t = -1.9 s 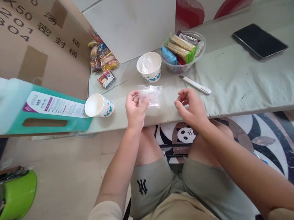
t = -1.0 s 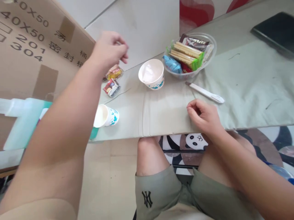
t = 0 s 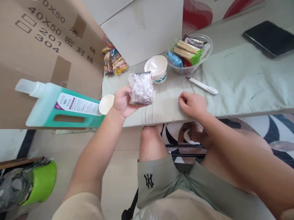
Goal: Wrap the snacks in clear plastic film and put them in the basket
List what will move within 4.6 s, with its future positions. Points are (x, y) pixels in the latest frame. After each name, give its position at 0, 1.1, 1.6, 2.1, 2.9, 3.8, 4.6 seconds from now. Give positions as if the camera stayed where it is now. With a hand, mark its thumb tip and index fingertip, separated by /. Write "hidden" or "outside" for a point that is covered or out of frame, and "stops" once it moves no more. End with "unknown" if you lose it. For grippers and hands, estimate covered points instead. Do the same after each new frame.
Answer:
red and brown snack packets: (142, 89) (158, 88) (159, 91) (159, 91) (169, 95) (170, 92) (170, 92)
sheet of clear plastic film: (141, 88) (158, 87) (159, 90) (158, 91) (160, 93) (172, 92) (165, 92)
white utility knife: (202, 86) (179, 85) (171, 93) (194, 88) (203, 85) stops
left hand: (136, 90)/(146, 85) (162, 87)/(154, 79) (162, 95)/(155, 84) (162, 95)/(155, 84) (144, 84)/(148, 90) (152, 91)/(149, 88) (144, 98)/(145, 102)
right hand: (180, 101)/(180, 102) (182, 89)/(179, 88) (175, 95)/(174, 95) (197, 92)/(195, 89) (175, 96)/(168, 88) (201, 83)/(194, 82) (187, 97)/(185, 96)

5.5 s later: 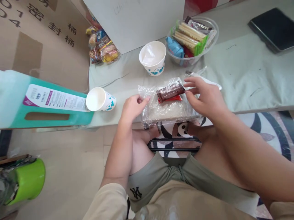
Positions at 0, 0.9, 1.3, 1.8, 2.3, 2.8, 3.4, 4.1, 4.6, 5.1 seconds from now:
red and brown snack packets: (170, 93) (185, 85) outside (195, 22) (197, 20) (199, 22) (196, 25) (199, 28) (200, 22) (200, 22)
sheet of clear plastic film: (166, 105) (165, 103) (173, 99) (171, 97) (170, 96) (172, 98) (171, 98) (171, 97) (164, 100) (163, 98)
left hand: (149, 99)/(143, 103) (139, 89)/(137, 93) (144, 83)/(143, 85) (145, 82)/(144, 83) (145, 81)/(145, 82) (146, 82)/(144, 83) (145, 81)/(143, 83) (146, 80)/(143, 82) (144, 81)/(142, 85) (132, 98)/(132, 92)
right hand: (187, 94)/(181, 82) (179, 92)/(182, 78) (236, 15)/outside (188, 17)/(191, 23) (201, 7)/(205, 6) (199, 10)/(204, 7) (201, 11)/(195, 21) (200, 24)/(203, 22) (181, 90)/(173, 83) (175, 127)/(164, 119)

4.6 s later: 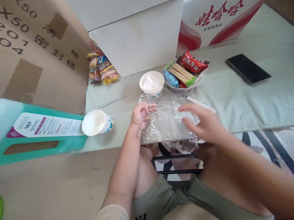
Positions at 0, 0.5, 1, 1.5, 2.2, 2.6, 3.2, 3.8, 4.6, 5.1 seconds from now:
sheet of clear plastic film: (168, 123) (165, 119) (167, 120) (166, 118) (173, 115) (170, 113) (169, 119) (167, 114) (169, 118) (165, 130)
left hand: (148, 105)/(146, 109) (134, 119)/(133, 113) (168, 148)/(181, 136) (158, 131)/(170, 123) (159, 141)/(161, 120) (145, 113)/(147, 118) (143, 110)/(145, 116) (152, 105)/(150, 110) (154, 118)/(156, 109) (149, 122)/(146, 105)
right hand: (185, 116)/(177, 110) (179, 149)/(167, 141) (190, 129)/(185, 129) (184, 135)/(181, 136) (196, 109)/(194, 113) (201, 105)/(193, 112) (194, 111)/(194, 104) (185, 114)/(182, 106) (182, 114)/(179, 99) (172, 125)/(169, 122)

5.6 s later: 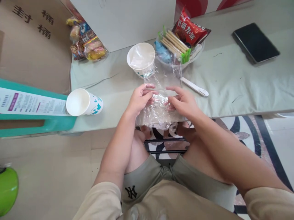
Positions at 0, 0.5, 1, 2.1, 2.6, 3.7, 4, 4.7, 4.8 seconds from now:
sheet of clear plastic film: (161, 98) (163, 96) (166, 106) (162, 91) (162, 97) (165, 89) (162, 100) (162, 98) (162, 101)
left hand: (155, 95)/(155, 89) (150, 92)/(150, 96) (156, 92)/(154, 86) (156, 94)/(149, 81) (153, 103)/(155, 100) (159, 92)/(161, 93) (166, 103)/(166, 95) (163, 102)/(162, 99) (163, 103)/(162, 100)
right hand: (167, 98)/(164, 90) (171, 90)/(167, 96) (170, 99)/(168, 105) (170, 96)/(170, 90) (168, 104)/(167, 103) (169, 98)/(172, 90) (161, 104)/(164, 92) (165, 97)/(167, 95) (161, 102)/(163, 103)

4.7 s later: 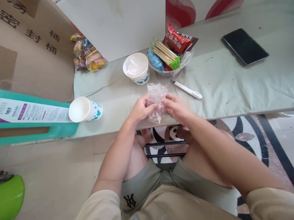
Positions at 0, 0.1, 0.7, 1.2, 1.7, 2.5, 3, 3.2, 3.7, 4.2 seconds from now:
white paper bowl with teal print: (137, 68) (137, 68) (137, 68) (137, 68) (135, 63) (149, 39) outside outside outside hidden
clear plastic bowl of snacks: (170, 57) (170, 57) (170, 57) (170, 57) (170, 57) (195, 42) outside outside outside hidden
red and brown snack packets: (180, 40) (180, 40) (180, 40) (180, 40) (180, 40) (210, 18) outside outside outside hidden
sheet of clear plastic film: (157, 102) (157, 105) (148, 108) (124, 61) hidden hidden hidden hidden hidden hidden
left hand: (158, 106)/(157, 103) (158, 107)/(157, 104) (151, 102)/(149, 99) (123, 66)/(125, 62) (140, 78)/(139, 79) (153, 55)/(153, 58) outside outside (220, 15)/(223, 16) (171, 58)/(167, 58)
right hand: (158, 101)/(161, 100) (155, 106)/(158, 107) (156, 109)/(152, 109) (157, 90)/(154, 94) (176, 82)/(173, 72) (199, 63)/(198, 63) outside outside outside (209, 53)/(214, 49)

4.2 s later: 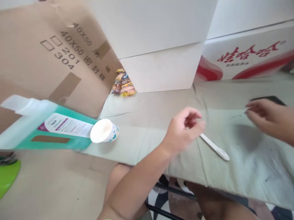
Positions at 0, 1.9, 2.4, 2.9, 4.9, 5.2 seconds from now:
pink translucent basket: hidden (113, 65) (93, 88) (97, 109) (177, 90) (172, 101)
white paper bowl with teal leaves: hidden (114, 61) (99, 81) (106, 101) (215, 90) (204, 100)
film-wrapped blue and green snacks: hidden (116, 60) (100, 81) (106, 103) (135, 97) (135, 97)
right hand: (243, 115)/(248, 111) (113, 69)/(115, 69) (106, 95)/(105, 96) (115, 111)/(113, 113) (184, 118)/(181, 114) (185, 122)/(179, 120)

